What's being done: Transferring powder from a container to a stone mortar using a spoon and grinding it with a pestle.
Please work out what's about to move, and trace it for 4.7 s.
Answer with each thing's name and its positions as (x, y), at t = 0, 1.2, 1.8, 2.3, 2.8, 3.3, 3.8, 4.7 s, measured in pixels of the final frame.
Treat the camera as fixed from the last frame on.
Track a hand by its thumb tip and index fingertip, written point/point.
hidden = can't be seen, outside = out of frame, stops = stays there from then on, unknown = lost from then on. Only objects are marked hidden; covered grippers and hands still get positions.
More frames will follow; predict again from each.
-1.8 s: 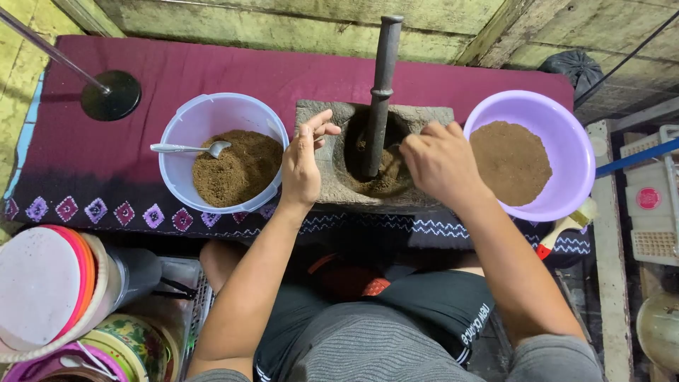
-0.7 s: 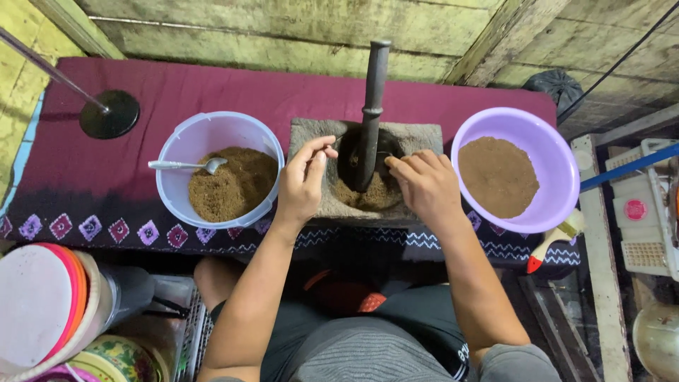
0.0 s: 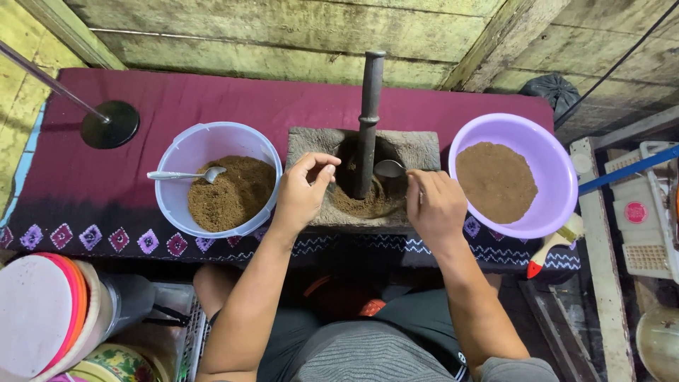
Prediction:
metal spoon: (403, 172) (228, 187) (241, 176) (209, 143) (193, 140) (227, 130) (363, 148) (380, 172)
left hand: (328, 168)/(339, 163) (157, 175)/(166, 161) (160, 175)/(169, 163) (122, 170)/(134, 148) (164, 181)/(194, 148) (180, 167)/(218, 136) (278, 145)/(310, 135) (293, 149)/(323, 141)
right hand: (411, 176)/(406, 173) (227, 181)/(228, 179) (236, 166)/(237, 170) (211, 119)/(211, 134) (191, 104)/(194, 126) (227, 93)/(231, 115) (377, 119)/(369, 139) (392, 153)/(386, 164)

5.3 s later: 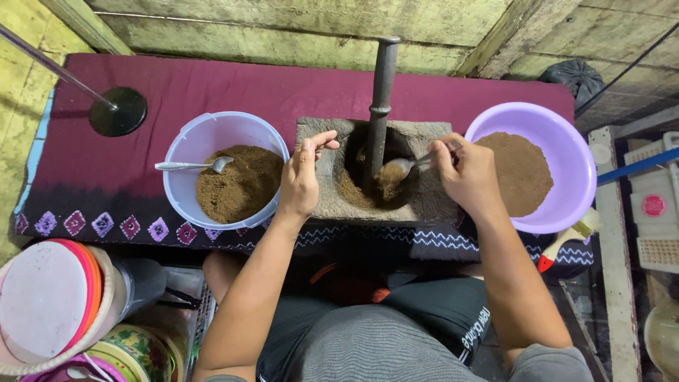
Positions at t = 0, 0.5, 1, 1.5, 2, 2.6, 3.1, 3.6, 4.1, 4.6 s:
metal spoon: (417, 162) (390, 190) (383, 193) (404, 167) (408, 177) (371, 181) (411, 153) (430, 173) (443, 192) (435, 169)
left hand: (306, 141)/(337, 132) (306, 139)/(337, 133) (310, 142)/(339, 136) (315, 141)/(341, 138) (323, 144)/(344, 143) (327, 145)/(344, 144) (329, 147)/(343, 146) (330, 156)/(344, 149) (334, 159)/(346, 155) (313, 148)/(324, 161)
right hand: (436, 146)/(427, 151) (402, 182)/(404, 182) (394, 194)/(388, 194) (417, 168)/(405, 180) (417, 169)/(412, 184) (375, 177)/(370, 185) (419, 161)/(408, 163) (446, 179)/(434, 170) (461, 191)/(449, 188) (482, 164)/(462, 162)

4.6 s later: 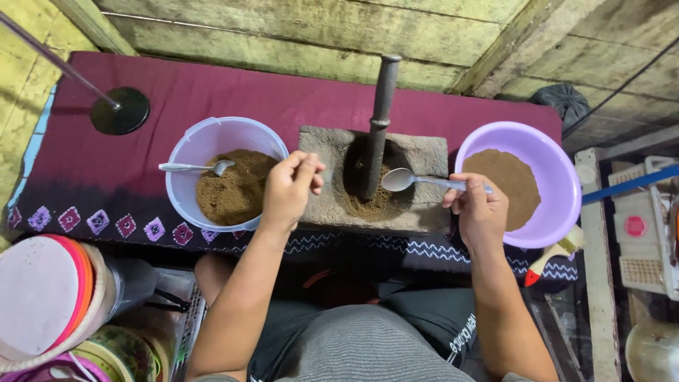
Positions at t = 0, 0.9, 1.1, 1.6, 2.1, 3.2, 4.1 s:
metal spoon: (430, 180) (279, 179) (245, 178) hidden hidden (227, 189) hidden
left hand: (314, 156)/(324, 168) (172, 168)/(167, 165) (182, 161)/(180, 154) (170, 154)/(165, 160) (181, 177)/(178, 178) (174, 180)/(173, 186) (198, 154)/(195, 160)
right hand: (474, 177)/(455, 174) (222, 210)/(218, 209) (247, 167)/(252, 166) (249, 177)/(259, 176) (208, 165)/(207, 169) (220, 187)/(221, 192) (216, 148)/(217, 141)

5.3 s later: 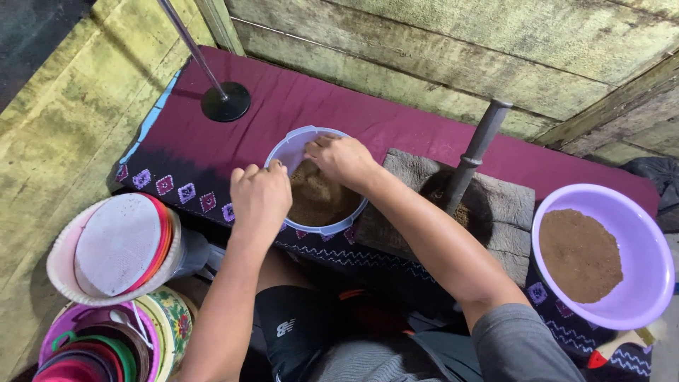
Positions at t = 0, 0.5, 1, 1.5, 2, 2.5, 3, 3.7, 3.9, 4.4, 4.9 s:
left hand: (282, 168)/(276, 172) (294, 176)/(288, 183) (296, 180)/(291, 187) (291, 161)/(285, 160) (288, 163)/(278, 165) (297, 184)/(289, 190) (295, 175)/(286, 182) (279, 163)/(272, 162) (296, 177)/(288, 181) (295, 176)/(287, 182) (297, 174)/(290, 176)
right hand: (309, 157)/(313, 152) (332, 168)/(336, 172) (323, 172)/(331, 174) (326, 149)/(332, 160) (310, 176)/(311, 174) (319, 182)/(326, 184) (316, 181)/(329, 183) (310, 157)/(315, 156) (324, 171)/(330, 175) stops

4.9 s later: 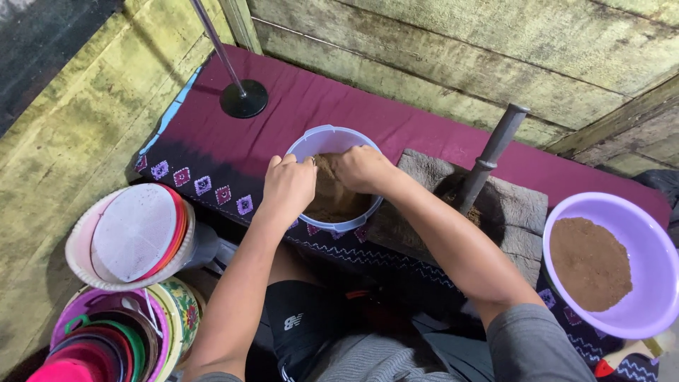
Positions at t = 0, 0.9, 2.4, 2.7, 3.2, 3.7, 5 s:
metal spoon: hidden hidden (338, 159) (338, 166) (337, 176) (324, 176) (332, 171)
left hand: (314, 168)/(307, 170) (314, 171)/(305, 178) (300, 151)/(292, 153) (315, 165)/(306, 169) (317, 160)/(307, 163) (296, 156)/(289, 158) (307, 176)/(299, 186)
right hand: (339, 167)/(347, 171) (334, 167)/(348, 171) (337, 148)/(354, 157) (337, 177)/(349, 178) (338, 166)/(346, 161) (321, 178)/(321, 177) (331, 175)/(347, 179)

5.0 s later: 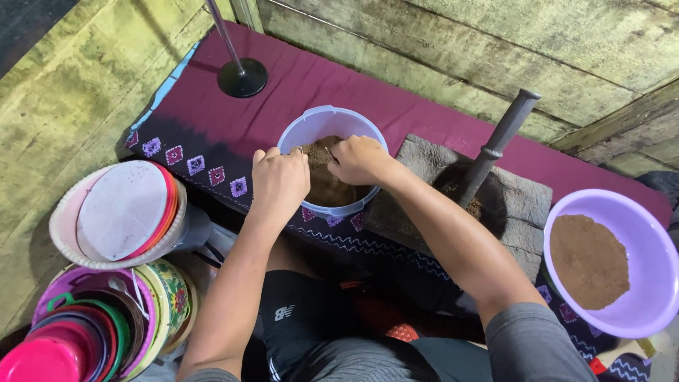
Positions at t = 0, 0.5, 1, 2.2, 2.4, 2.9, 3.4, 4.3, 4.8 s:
metal spoon: (330, 155) (330, 147) (339, 152) (343, 157) hidden hidden hidden (347, 161) (347, 156)
metal spoon with patterned handle: (300, 152) (301, 145) (300, 139) (305, 142) (305, 144) (305, 148) (305, 153) (288, 145) (287, 150)
left hand: (304, 157)/(295, 167) (306, 149)/(298, 164) (305, 142)/(297, 146) (308, 143)/(298, 146) (304, 142)/(296, 151) (290, 138)/(281, 140) (312, 154)/(305, 158) (291, 135)/(283, 129) (282, 136)/(271, 123)
right hand: (329, 159)/(346, 164) (326, 158)/(340, 166) (338, 137)/(348, 147) (338, 137)/(345, 138) (348, 149)/(354, 154) (311, 139)/(321, 144) (348, 151)/(354, 148) (344, 156)/(355, 160) (344, 159)/(358, 167)

